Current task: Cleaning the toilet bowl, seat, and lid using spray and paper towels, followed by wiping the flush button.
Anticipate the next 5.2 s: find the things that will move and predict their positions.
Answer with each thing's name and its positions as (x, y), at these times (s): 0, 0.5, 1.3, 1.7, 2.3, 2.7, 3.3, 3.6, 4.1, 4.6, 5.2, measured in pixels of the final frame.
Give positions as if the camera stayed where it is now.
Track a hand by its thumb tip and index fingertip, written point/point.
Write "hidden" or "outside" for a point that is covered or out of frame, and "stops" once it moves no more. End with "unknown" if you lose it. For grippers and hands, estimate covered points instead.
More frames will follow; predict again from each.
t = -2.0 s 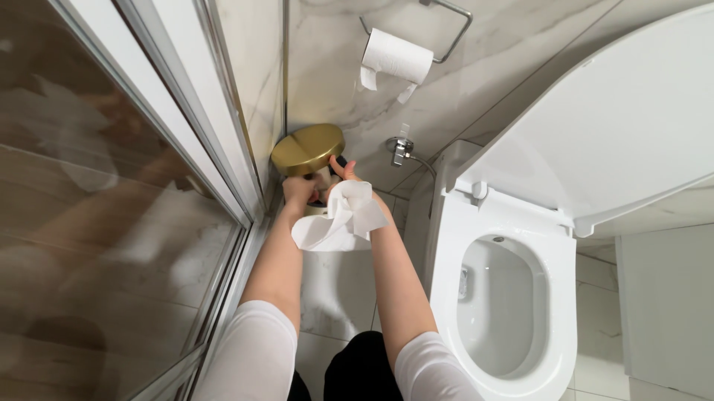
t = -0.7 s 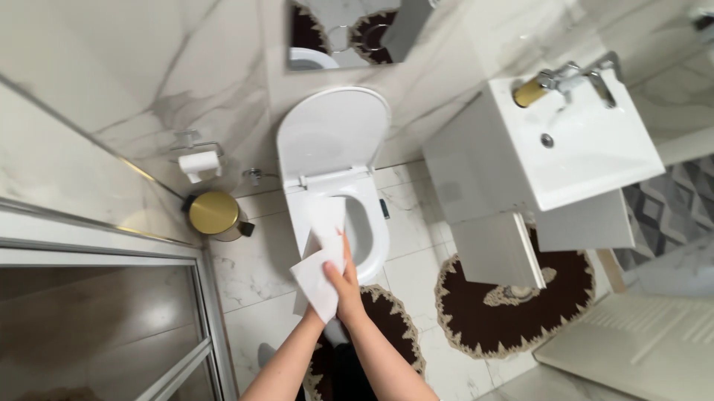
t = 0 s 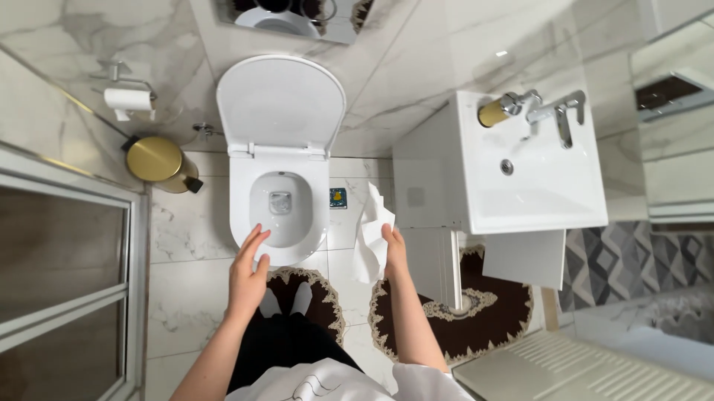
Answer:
white paper towel: (373, 234) (351, 114) (261, 180) (228, 159) (341, 160) (231, 172) (369, 193) (315, 196) (230, 172) (223, 262) (278, 173)
white toilet lid: (280, 104) (280, 104) (279, 238) (269, 241) (263, 244) (262, 241) (236, 151) (249, 97) (197, 74) stops
left hand: (267, 254)/(269, 230) (222, 263)/(215, 247) (239, 263)/(217, 278) (250, 278)/(215, 284) (254, 297)/(220, 304) (258, 296)/(225, 301) (254, 152)/(242, 133) (220, 101)/(190, 78) (206, 238)/(205, 233) (204, 272)/(202, 267) (220, 277)/(220, 274)
right hand: (386, 223)/(377, 222) (357, 104)/(352, 104) (260, 198)/(252, 185) (254, 168)/(226, 159) (344, 164)/(326, 155) (249, 176)/(231, 172) (383, 195)/(380, 190) (313, 213)/(318, 192) (245, 181)/(230, 165) (233, 271)/(212, 266) (283, 185)/(266, 175)

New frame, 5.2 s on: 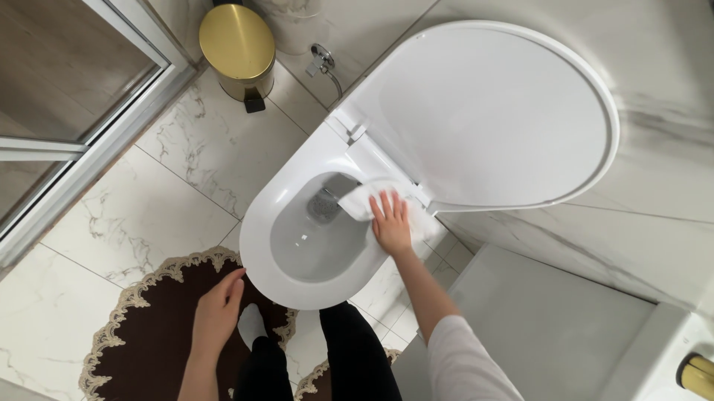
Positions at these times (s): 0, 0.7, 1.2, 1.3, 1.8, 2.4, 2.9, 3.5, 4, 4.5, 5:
white paper towel: (382, 205) (385, 202) (304, 278) (289, 237) (284, 162) (360, 241) (253, 217) (310, 172) (340, 169) (305, 263) (317, 271)
left hand: (241, 280)/(242, 269) (250, 293)/(252, 281) (245, 302)/(245, 290) (240, 304)/(241, 292) (234, 311)/(237, 299) (240, 318)/(242, 306) (228, 322)/(230, 309) (227, 326)/(229, 313) (236, 329)/(238, 315) (240, 332)/(242, 318) (236, 335)/(238, 322)
right hand: (374, 219)/(370, 196) (378, 218)/(377, 195) (299, 270)/(305, 258) (274, 255)/(277, 243) (298, 191)/(267, 164) (358, 258)/(358, 230) (251, 216)/(284, 208) (316, 158)/(336, 161) (353, 185)/(334, 178) (302, 284)/(299, 262) (328, 288)/(310, 270)

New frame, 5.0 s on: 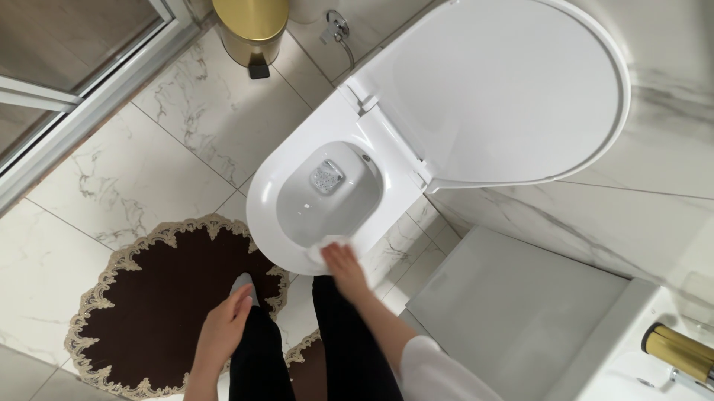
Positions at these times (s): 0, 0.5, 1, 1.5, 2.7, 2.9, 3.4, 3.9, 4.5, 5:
white paper towel: (328, 248) (318, 244) (486, 230) (550, 179) (424, 214) (448, 212) (412, 213) (361, 132) (348, 222) (364, 143)
white toilet seat: (328, 193) (328, 193) (420, 191) (451, 129) (517, 113) stops
left hand: (249, 298)/(250, 286) (249, 300)/(250, 287) (224, 326)/(229, 313) (218, 341)/(224, 330) (236, 345)/(240, 332) (242, 337)/(246, 325) (318, 246)/(319, 235) (320, 217)/(321, 208) (293, 217)/(293, 211) (286, 227)/(287, 220)
right hand: (337, 267)/(322, 246) (323, 253)/(317, 239) (456, 242)/(448, 224) (530, 177)/(541, 159) (433, 223)/(437, 214) (462, 225)/(458, 216) (408, 222)/(405, 207) (350, 155)/(352, 133) (344, 242)/(338, 223) (378, 163)/(360, 151)

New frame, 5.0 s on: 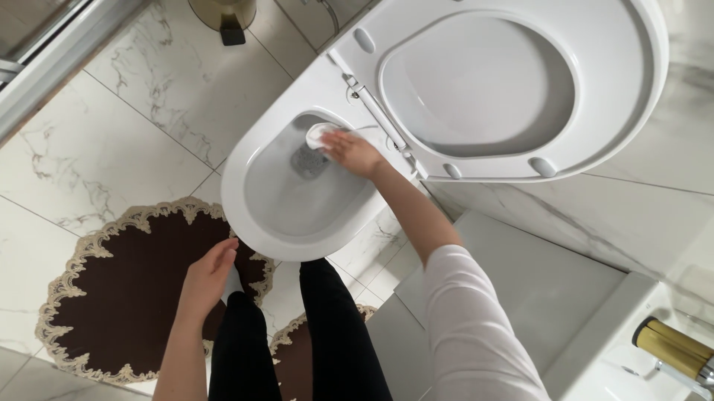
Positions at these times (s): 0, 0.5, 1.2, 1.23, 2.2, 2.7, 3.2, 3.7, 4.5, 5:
white paper towel: (321, 137) (315, 214) (318, 127) (322, 133) (336, 194) (248, 190) (311, 215) stops
left hand: (232, 251)/(235, 241) (219, 259)/(223, 248) (212, 265)/(217, 255) (212, 265)/(217, 254) (218, 277)/(224, 264) (210, 283)/(215, 271) (226, 295)/(230, 278) (329, 345)/(331, 323) outside outside
right hand: (345, 157)/(322, 145) (327, 216)/(317, 212) (341, 131)/(335, 125) (344, 135)/(337, 129) (343, 206)/(336, 203) (262, 177)/(261, 174) (330, 207)/(339, 193) (388, 330)/(395, 314) outside outside

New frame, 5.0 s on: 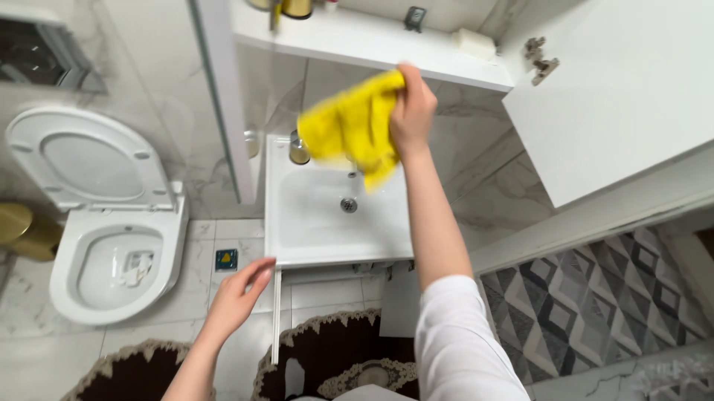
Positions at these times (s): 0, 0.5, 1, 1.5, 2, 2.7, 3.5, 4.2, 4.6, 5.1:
yellow cleaning cloth: (355, 125) (224, 301) (117, 224) (6, 68) (138, 124) (102, 104) (107, 77) (103, 83) (108, 83) (77, 96)
left hand: (270, 274)/(275, 260) (223, 293)/(214, 260) (74, 291)/(83, 264) (75, 361)/(91, 356) (23, 363)/(41, 352) outside outside outside outside (2, 168)/outside
right hand: (401, 85)/(395, 68) (242, 248)/(245, 234) (168, 203)/(146, 189) outside (119, 136)/(101, 120) (99, 121)/(72, 98) (115, 99)/(98, 70) (113, 105)/(93, 76) (120, 107)/(98, 77) (99, 112)/(69, 97)

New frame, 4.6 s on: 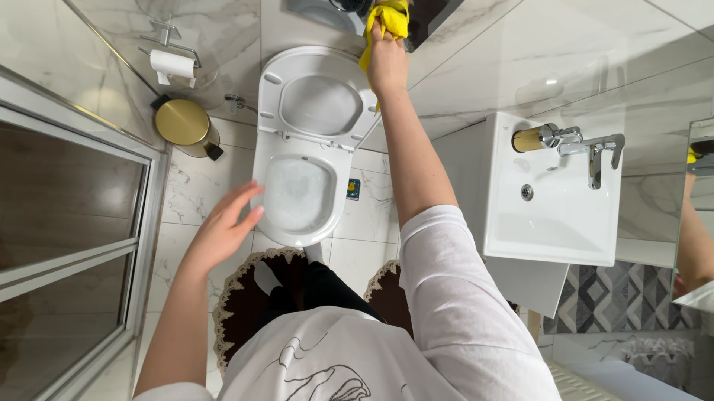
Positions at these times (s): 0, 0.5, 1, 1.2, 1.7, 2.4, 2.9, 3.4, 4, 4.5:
white toilet lid: (320, 100) (320, 100) (320, 102) (323, 117) (314, 172) (302, 167) (322, 165) (328, 141) (305, 170) (302, 153)
white toilet seat: (319, 104) (319, 104) (320, 107) (323, 126) (310, 192) (318, 189) (325, 186) (325, 186) hidden hidden
yellow cleaning cloth: (386, 26) (388, 54) (442, 164) (430, 202) (405, 269) (389, 283) (386, 283) (384, 290) (381, 297) (381, 310)
left hand: (261, 208)/(263, 192) (292, 113)/(279, 85) (318, 63)/(313, 58) (313, 105)/(307, 96) (295, 241)/(314, 205) (283, 233)/(302, 217) (312, 219)/(319, 195) (328, 157)/(328, 141) (274, 251)/(286, 231) (365, 278)/(362, 269)
right hand: (380, 55)/(379, 15) (395, 75)/(381, 52) (449, 176)/(438, 159) (446, 214)/(434, 197) (417, 282)/(408, 266) (400, 298)/(391, 283) (397, 298)/(386, 283) (394, 304)/(384, 289) (391, 313)/(383, 297) (389, 327)/(392, 307)

